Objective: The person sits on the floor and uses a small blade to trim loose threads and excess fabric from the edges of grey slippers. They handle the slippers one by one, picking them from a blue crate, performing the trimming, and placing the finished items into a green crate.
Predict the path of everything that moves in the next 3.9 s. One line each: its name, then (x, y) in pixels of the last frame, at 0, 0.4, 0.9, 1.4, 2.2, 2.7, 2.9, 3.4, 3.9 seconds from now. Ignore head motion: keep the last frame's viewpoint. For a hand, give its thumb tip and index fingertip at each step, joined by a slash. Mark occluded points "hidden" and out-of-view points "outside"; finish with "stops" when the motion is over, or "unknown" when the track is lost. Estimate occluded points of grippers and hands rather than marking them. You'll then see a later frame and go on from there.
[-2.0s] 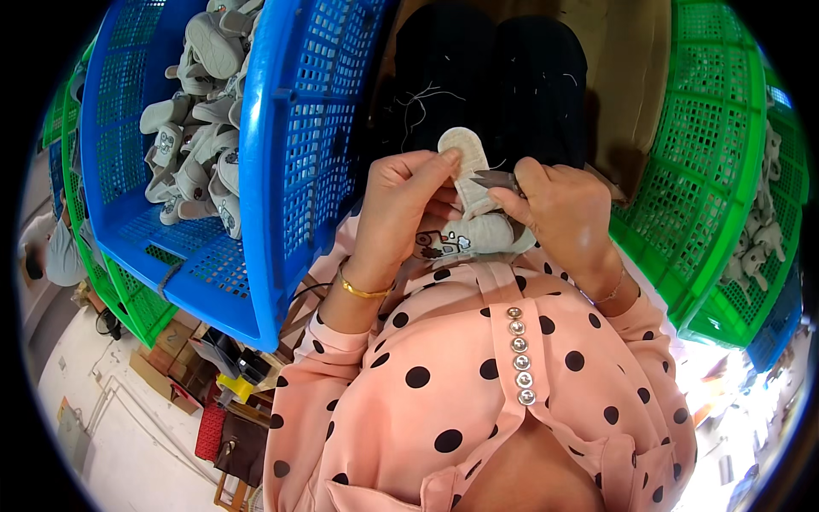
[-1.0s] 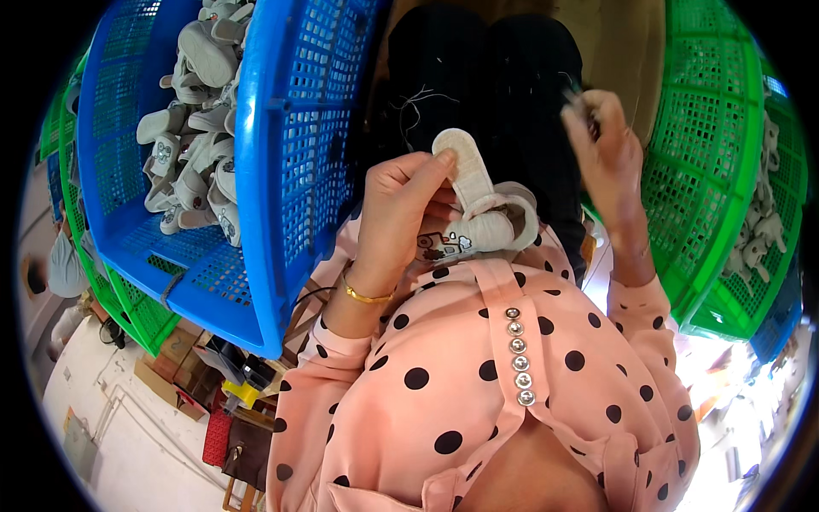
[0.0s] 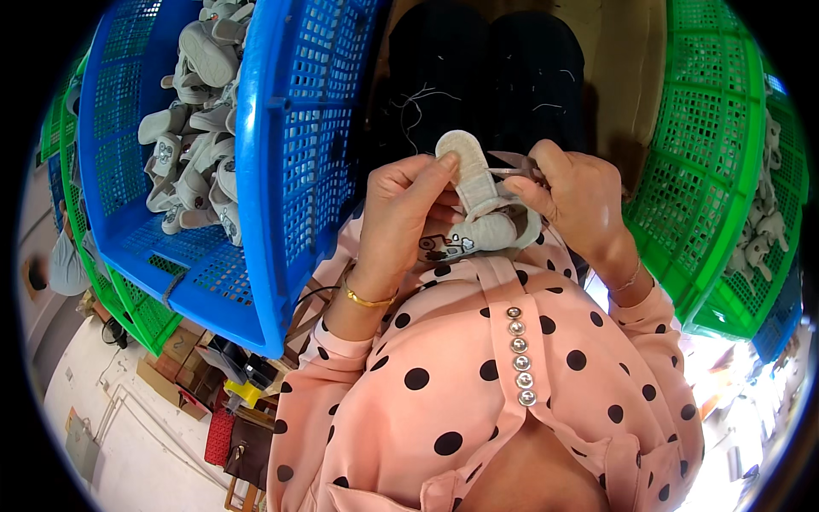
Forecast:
small grey shoe with strap: (481, 218) (483, 218) (487, 221) (501, 212) (497, 211) (498, 213) stops
metal thread snips: (518, 170) (507, 169) (515, 163) (520, 152) (535, 143) (529, 157) (526, 155) (520, 155) (512, 159)
left hand: (447, 157)/(460, 178) (453, 162)/(464, 181) (463, 168)/(473, 191) (486, 178)/(484, 147) (477, 156)/(480, 138) (489, 169)/(490, 167) (491, 168)/(492, 166) (489, 173)/(492, 167) (494, 184)/(499, 183)
right hand: (502, 186)/(544, 177) (498, 185)/(541, 178) (511, 176)/(540, 182) (501, 165)/(508, 175) (513, 151)/(514, 164) (514, 174)/(552, 161) (514, 173)/(552, 164) (510, 174)/(549, 170) (497, 171)/(533, 165)

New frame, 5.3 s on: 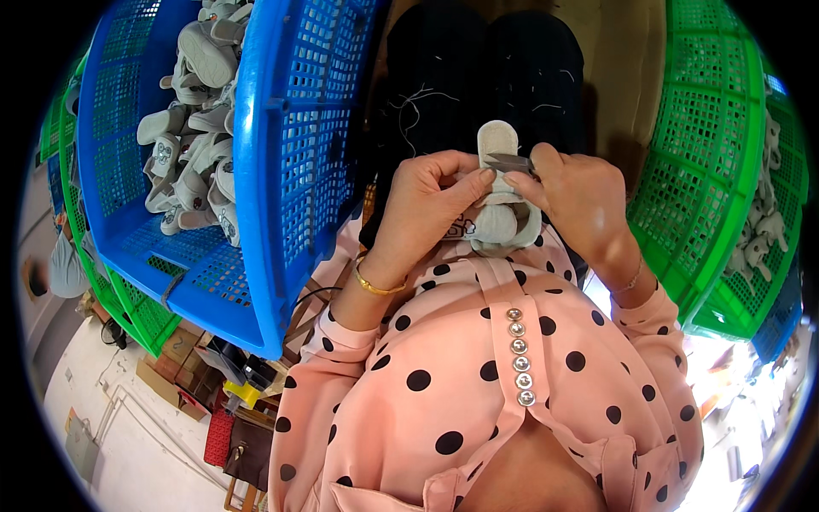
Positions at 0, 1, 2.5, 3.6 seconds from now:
small grey shoe with strap: (498, 214) (502, 213) (491, 228) (489, 238)
metal thread snips: (514, 164) (517, 161) (535, 178) (512, 206)
left hand: (491, 173)/(497, 173) (496, 178)/(498, 175) (488, 172)/(489, 177) (485, 180)/(491, 191)
right hand: (506, 179)/(551, 181) (507, 174)/(548, 179) (507, 192)/(516, 187) (508, 215)/(549, 210)

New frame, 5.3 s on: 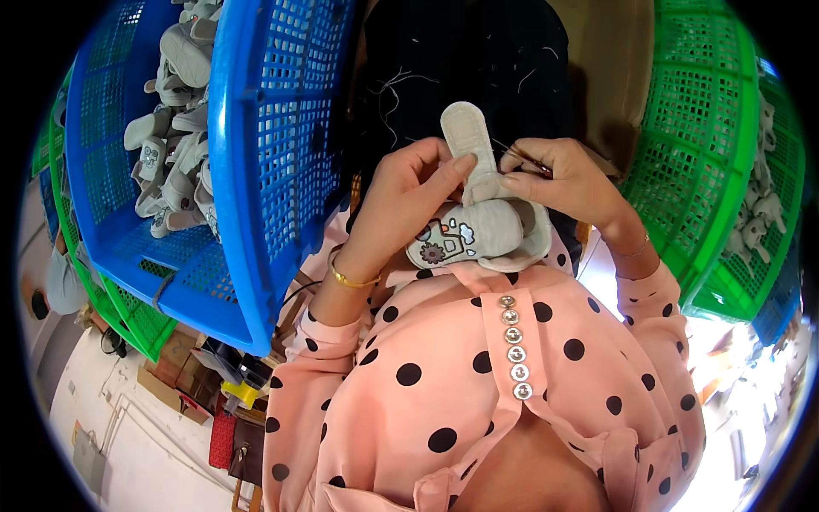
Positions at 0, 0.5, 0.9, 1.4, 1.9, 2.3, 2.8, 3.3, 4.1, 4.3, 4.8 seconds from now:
small grey shoe with strap: (481, 218) (468, 231) (473, 210) (478, 211) (465, 231) (468, 243) (469, 240) (469, 224) (512, 167) (513, 173) (500, 191)
metal thread snips: (529, 160) (502, 184) (504, 168) (500, 165) (507, 194) (509, 193) (497, 174) (554, 109) (554, 153) stops
left hand: (473, 167)/(473, 170) (426, 154)/(443, 151) (449, 159)/(458, 162) (482, 176)/(479, 173) (474, 194)/(468, 188) (469, 191)/(476, 193) (475, 202)/(482, 192) (462, 184)/(470, 175) (500, 213)/(510, 180) (503, 213)/(503, 186) (496, 167)/(507, 151)
right hand: (508, 186)/(513, 180) (493, 204)/(498, 192) (494, 187)/(505, 178) (490, 187)/(501, 177) (493, 203)/(493, 188) (494, 205)/(502, 193) (490, 179)/(492, 160) (535, 123)/(537, 113) (552, 169)/(552, 139) (549, 165)/(550, 134) (549, 162)/(547, 143)

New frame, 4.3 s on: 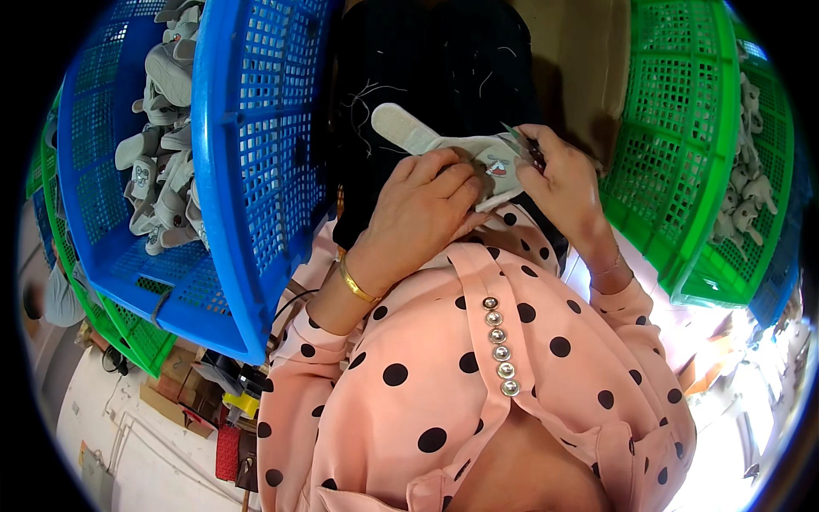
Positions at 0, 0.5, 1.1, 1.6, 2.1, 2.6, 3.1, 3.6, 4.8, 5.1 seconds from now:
small grey shoe with strap: (489, 173) (476, 191) (479, 190) (481, 194) (478, 188) (481, 190) (485, 194) (481, 201) (446, 154) (454, 153)
metal thread snips: (527, 148) (529, 147) (539, 139) (533, 150) (520, 132) (521, 132) (522, 132) (530, 169) (504, 139) (519, 127)
left hand: (481, 212)/(478, 187) (469, 169)/(479, 152) (491, 153)/(488, 148) (487, 151)/(485, 149) (486, 146)/(486, 139) (491, 146)/(491, 141) (498, 151)/(496, 143) (479, 166)/(477, 162) (413, 168)/(376, 126) (413, 179)/(375, 132)
right hand: (524, 162)/(524, 131) (525, 160)/(522, 141) (528, 150)/(545, 139) (548, 163)/(571, 157) (543, 149)/(556, 144) (570, 153)/(564, 148) (571, 163)/(567, 157) (531, 192)/(566, 168) (481, 150)/(489, 119) (492, 141)/(494, 119)

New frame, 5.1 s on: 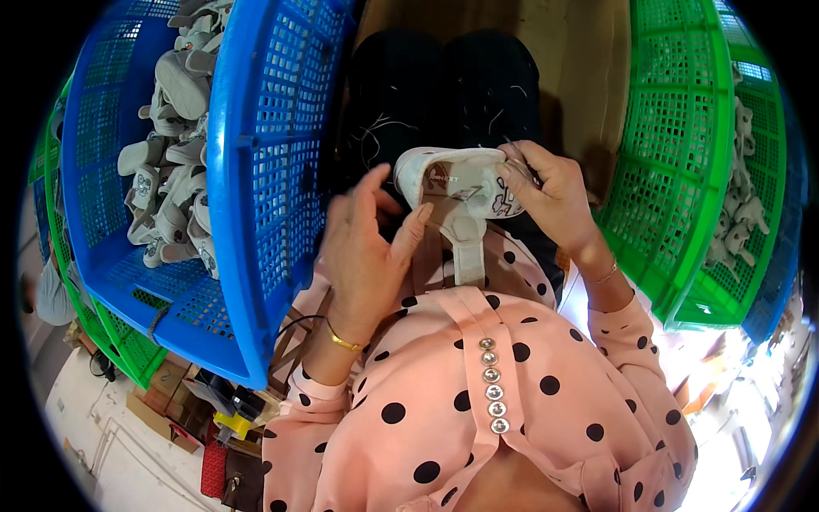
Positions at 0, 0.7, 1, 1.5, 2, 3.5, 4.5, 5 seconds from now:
small grey shoe with strap: (461, 189) (445, 272) (443, 272) (443, 275) (445, 277) stops
metal thread snips: (525, 165) (483, 219) (478, 225) (459, 224) (458, 226) (465, 223) (471, 231) (485, 213)
left hand: (422, 214)/(386, 166) (431, 234)/(439, 236) (418, 238)/(430, 232) (416, 239)/(431, 230) (419, 240)/(433, 230) (441, 235)/(444, 239) (422, 232)/(431, 236) (421, 234)/(433, 237)
right hand: (498, 179)/(500, 157) (458, 229)/(465, 217) (464, 246)/(500, 222) (455, 240)/(494, 223) (458, 238)/(491, 220) (462, 235)/(465, 227) (463, 248)/(497, 235) (464, 237)/(493, 224)

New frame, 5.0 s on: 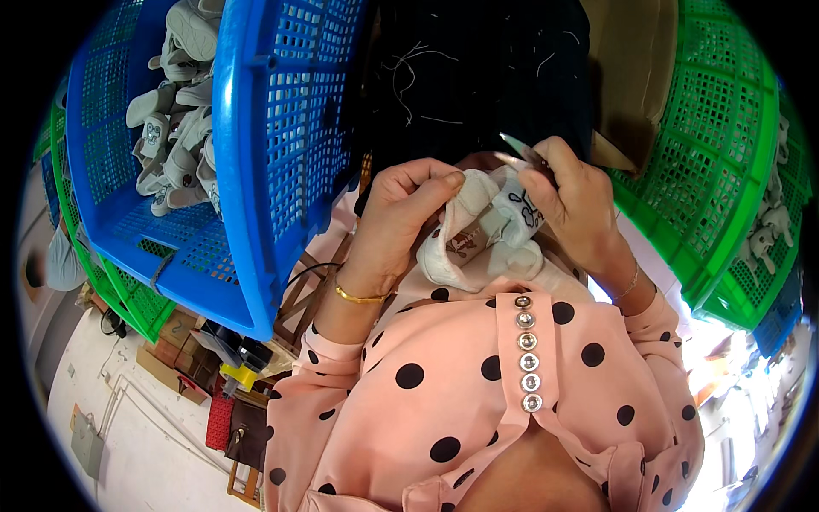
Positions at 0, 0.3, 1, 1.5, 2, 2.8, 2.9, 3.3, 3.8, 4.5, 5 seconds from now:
small grey shoe with strap: (481, 230) (480, 233) (485, 230) (498, 210) (487, 140) (493, 132) (490, 133) (493, 132) (492, 130) (496, 133) (481, 140)
metal thread snips: (530, 159) (511, 179) (515, 170) (561, 100) (529, 153) (527, 161) (528, 160) (529, 162) (524, 157) (519, 154) (519, 152)
left hand: (458, 174)/(470, 179) (459, 174)/(471, 179) (461, 183)/(472, 182) (471, 190)/(474, 171) (464, 190)/(471, 176) (471, 150)/(467, 138) (457, 141)/(450, 133) (471, 157)/(475, 142) (469, 139)/(462, 137) (467, 142)/(462, 135) (402, 115)/(388, 79)
right hand: (505, 182)/(536, 172) (501, 200)/(543, 183) (511, 182)/(539, 175) (544, 119)/(550, 114) (504, 166)/(511, 180) (504, 171)/(503, 171) (503, 171)/(503, 171) (502, 169)/(501, 164) (499, 167)/(498, 161) (521, 162)/(557, 153) (494, 163)/(497, 166)

